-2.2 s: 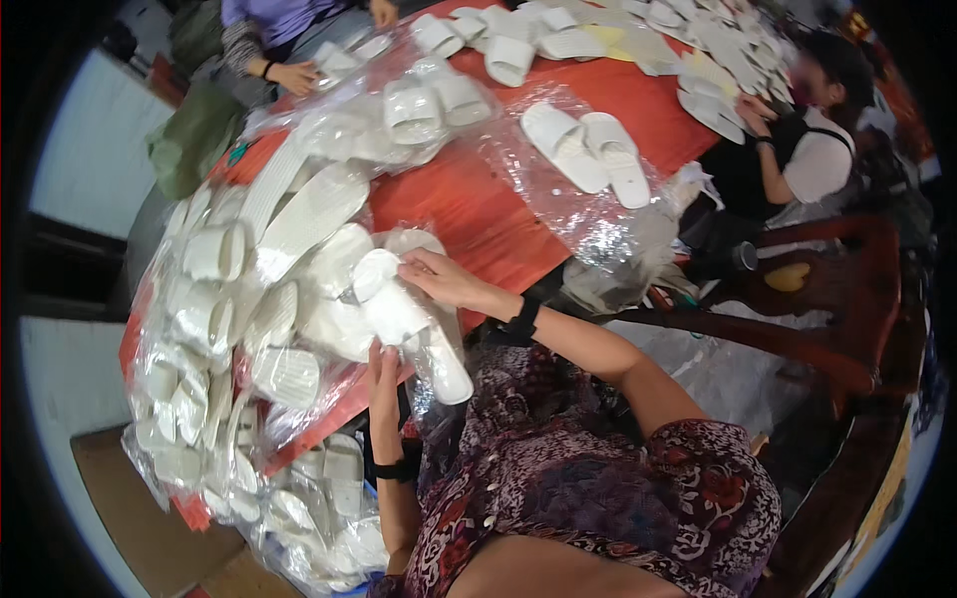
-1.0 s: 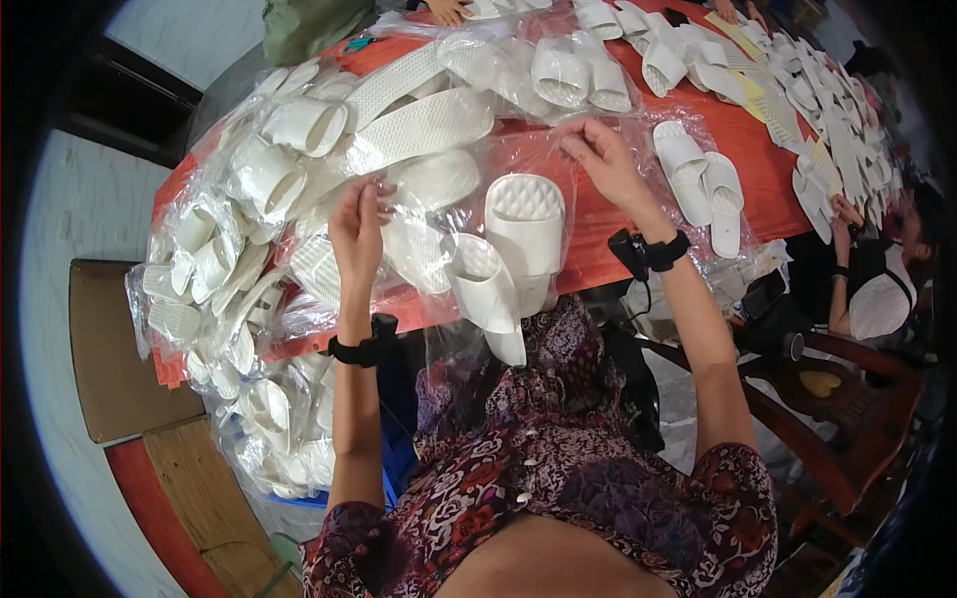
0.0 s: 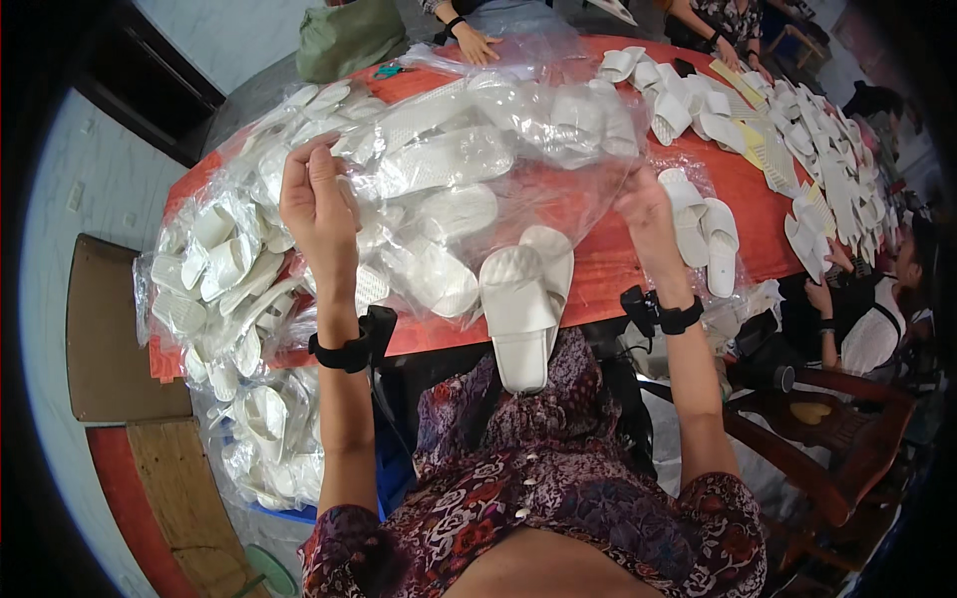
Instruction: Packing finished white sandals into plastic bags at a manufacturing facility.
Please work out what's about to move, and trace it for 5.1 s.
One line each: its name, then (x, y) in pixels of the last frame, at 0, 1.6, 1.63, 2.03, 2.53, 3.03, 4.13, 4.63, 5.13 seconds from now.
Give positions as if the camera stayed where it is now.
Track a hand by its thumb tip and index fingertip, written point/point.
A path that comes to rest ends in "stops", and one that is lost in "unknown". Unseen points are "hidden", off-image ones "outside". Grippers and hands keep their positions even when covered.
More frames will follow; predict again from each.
clear plastic bag: (486, 179) (508, 279) (507, 279) (492, 296) (528, 283) (557, 294) (584, 240) (611, 249) (612, 257)
nested pair of white sandals: (701, 229) (701, 229) (701, 229) (701, 229) (701, 229) (701, 229) (701, 229) (691, 227) (676, 230)
left hand: (322, 152)/(336, 136) (426, 292)/(425, 278) (422, 294)/(420, 280) (408, 298)/(407, 289) (443, 283)/(441, 272) (457, 265)/(437, 241) (529, 226)/(526, 219) (557, 237)/(565, 230) (561, 233)/(563, 226)
right hand: (621, 178)/(609, 169) (590, 256)/(585, 266) (588, 258)/(581, 265) (576, 290)/(570, 291) (605, 291)/(593, 288) (625, 315)/(619, 316) (654, 211)/(648, 221) (686, 226)/(704, 234) (674, 230)/(686, 239)

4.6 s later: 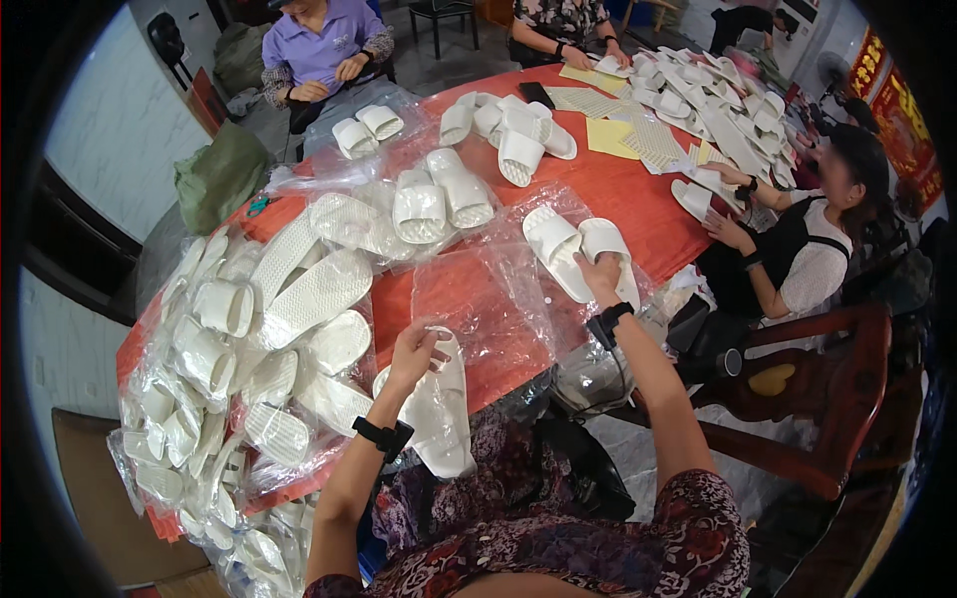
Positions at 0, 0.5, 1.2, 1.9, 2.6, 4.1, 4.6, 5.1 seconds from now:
white slide sandal: (426, 423) (426, 423) (426, 423) (426, 423) (426, 423) (427, 418) (447, 413) (437, 413)
white slide sandal: (447, 381) (447, 381) (447, 381) (447, 381) (447, 381) (439, 370) (471, 375) (500, 381)
clear plastic bag: (486, 329) (489, 337) (480, 361) (493, 357) (558, 291) (544, 308) stops
nested pair of white sandals: (580, 256) (564, 267) (567, 267) (565, 260) (673, 248) (554, 276) stops
left hand: (435, 334)/(442, 323) (436, 329)/(438, 320) (425, 353)/(430, 343) (446, 342)/(452, 329) (503, 302)/(505, 295) (397, 418)/(380, 395) (440, 431)/(412, 391) (429, 425)/(400, 388)
right hand: (576, 257)/(599, 254) (564, 266)/(581, 268) (558, 253)/(564, 234) (564, 246)/(568, 237) (688, 232)/(689, 214) (469, 377)/(463, 337) (492, 369)/(472, 330) (523, 365)/(503, 331)

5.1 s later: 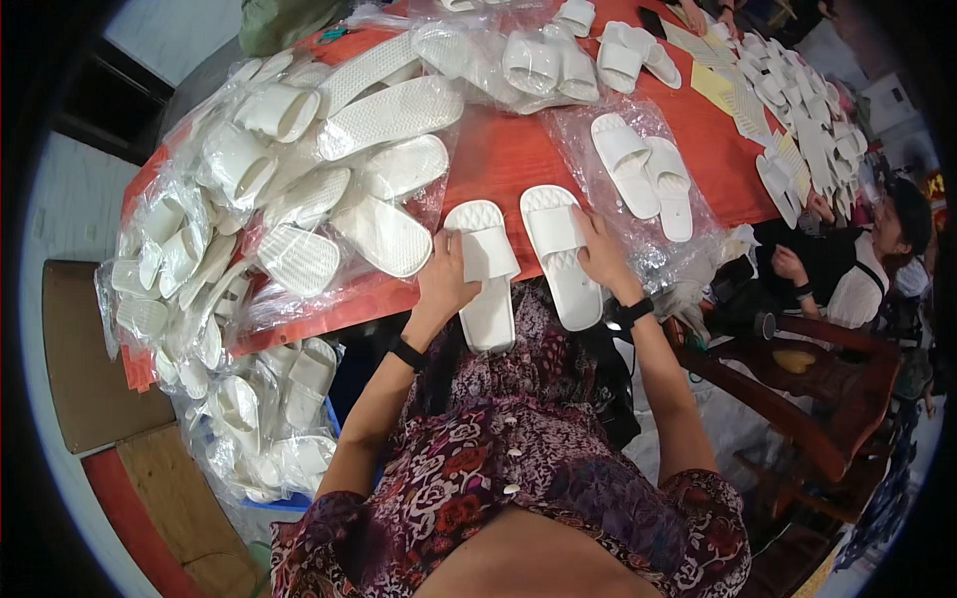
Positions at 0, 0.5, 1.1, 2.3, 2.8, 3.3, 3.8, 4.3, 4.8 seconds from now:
white slide sandal: (561, 256) (561, 246) (557, 254) (556, 255) (557, 253) (556, 252) (556, 253) (551, 255) (542, 247)
left hand: (474, 282)/(456, 232) (481, 282)/(472, 240) (536, 281)/(534, 277) (513, 293)/(515, 283) (540, 289)/(540, 290) (521, 307)/(522, 305) (512, 317)/(512, 316) (509, 312)/(509, 307) (468, 301)/(459, 267)
right hand: (585, 248)/(578, 207) (555, 275)/(567, 264) (527, 302)/(539, 299) (568, 280)/(571, 280) (548, 304)/(552, 299) (553, 299)/(556, 293) (548, 281)/(552, 278) (557, 285)/(558, 282) (503, 277)/(517, 260)

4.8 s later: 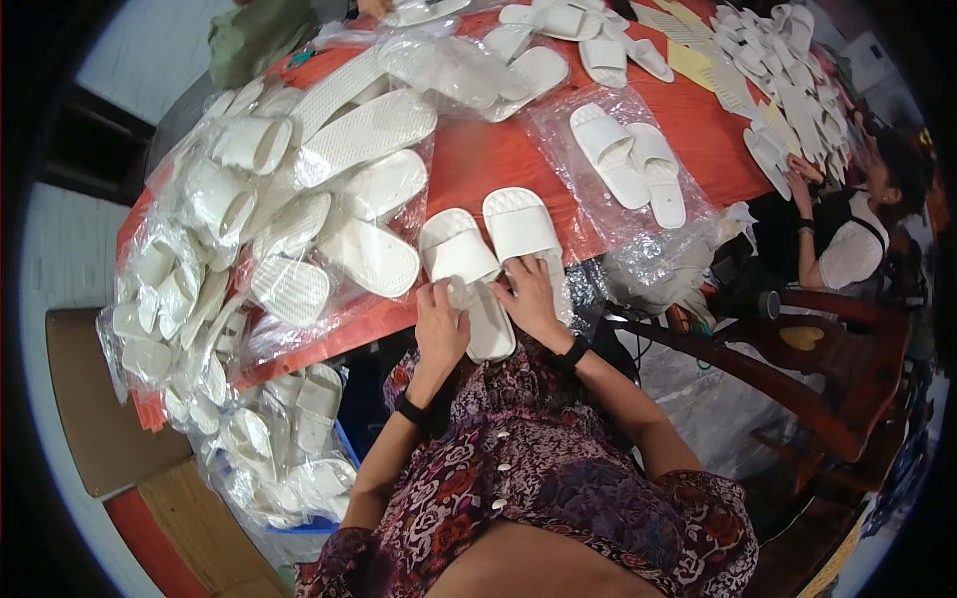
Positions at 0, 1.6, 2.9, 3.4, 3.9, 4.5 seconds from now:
white slide sandal: (467, 280) (673, 135) (779, 156) (779, 156) (779, 156) hidden
white slide sandal: (528, 251) (709, 152) (714, 149) (714, 149) hidden hidden
clear plastic bag: (452, 75) (452, 75) (463, 199) (471, 234) (461, 258) (495, 271)
white slide sandal: hidden (436, 79) (446, 201) (463, 231) (438, 262) (472, 284)
white slide sandal: hidden (471, 75) (499, 176) (503, 206) (487, 235) (521, 255)
left hand: (461, 313)/(447, 280) (496, 318)/(483, 251) (459, 250)/(466, 228) (483, 272)/(461, 246) (524, 301)/(503, 252) (446, 232)/(445, 207)
right hand: (493, 285)/(505, 266) (661, 141)/(660, 135) (501, 249)/(506, 238) (504, 252)/(507, 207) (515, 252)/(496, 216) (529, 192)/(528, 184)

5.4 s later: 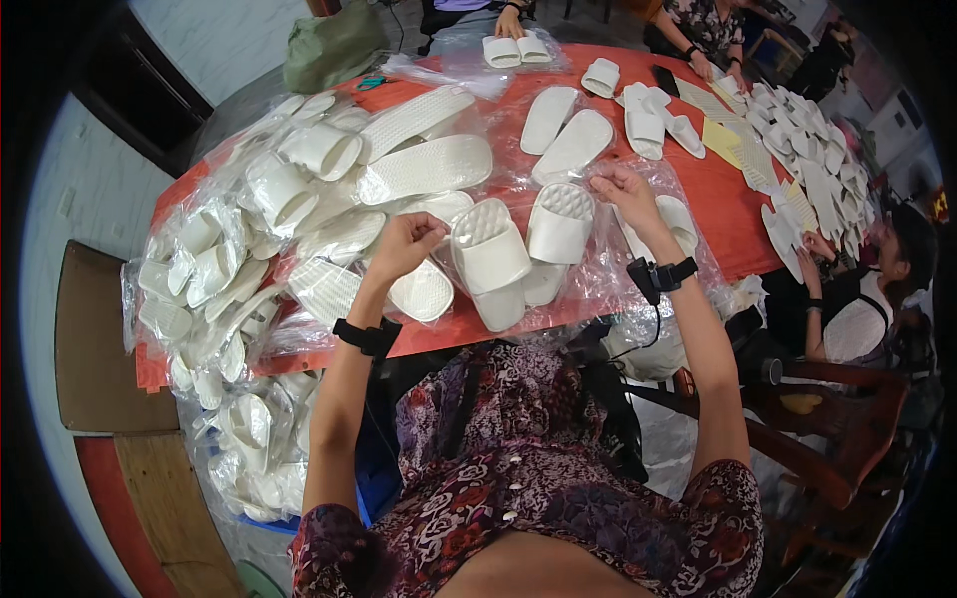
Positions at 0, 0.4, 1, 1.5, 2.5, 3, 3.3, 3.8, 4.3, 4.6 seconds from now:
clear plastic bag: (523, 262) (511, 208) (528, 172) (546, 176) (554, 303) (536, 284) (567, 299) (577, 278) stops
white slide sandal: (490, 262) (483, 216) (535, 217) (585, 222) stops
white slide sandal: (556, 242) (559, 197) (580, 229) (593, 256) stops
left hand: (439, 231)/(442, 232) (416, 193)/(420, 191) (408, 161)/(399, 136) (425, 209)/(436, 206) (465, 248)/(469, 253) (457, 247)/(463, 252) (485, 240)/(485, 246) (501, 235)/(505, 237) (494, 240)/(499, 243) (503, 244)/(507, 244)
right hand: (596, 178)/(590, 175) (599, 135)/(591, 131) (645, 100)/(636, 91) (684, 119)/(674, 105) (630, 291)/(623, 298) (601, 242)/(601, 235) (630, 236)/(641, 229) (650, 217)/(668, 212) (645, 214)/(654, 232) (646, 214)/(656, 234)

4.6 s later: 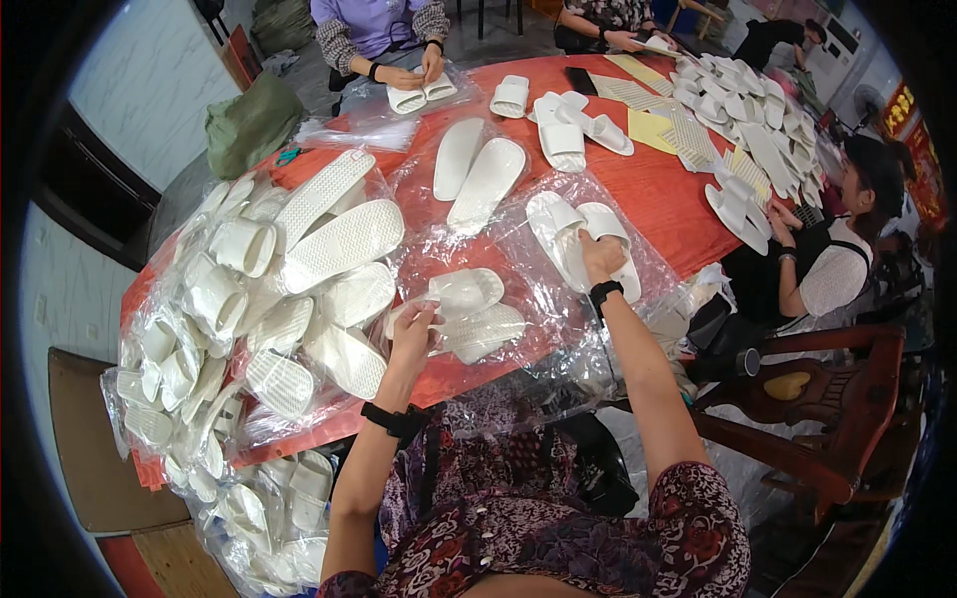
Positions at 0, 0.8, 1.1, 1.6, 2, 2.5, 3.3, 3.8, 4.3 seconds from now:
nested pair of white sandals: (583, 244) (617, 237) (596, 247) (588, 252) stops
clear plastic bag: (508, 332) (568, 261) (578, 269) (585, 270) stops
white slide sandal: (453, 295) (453, 295) (453, 295) (453, 295) (453, 295) (453, 295) (414, 322) (434, 360) (391, 401)
white slide sandal: (477, 332) (477, 332) (477, 332) (477, 332) (477, 332) (435, 352) (488, 345) (515, 358) (491, 353)
left hand: (429, 306)/(434, 305) (515, 255)/(521, 254) (541, 268)/(537, 261) (552, 321)/(547, 290) (522, 324)/(530, 296) (416, 354)/(420, 313) (432, 334)/(430, 283) (454, 327)/(441, 311) (421, 367)/(409, 360)
right hand: (579, 232)/(595, 249) (630, 227)/(640, 247) (599, 239)/(620, 259) (592, 245)/(609, 261) (595, 256)/(611, 260) (529, 326)/(519, 310) (542, 274)/(541, 278) (539, 285)/(539, 291) (509, 284)/(511, 286)

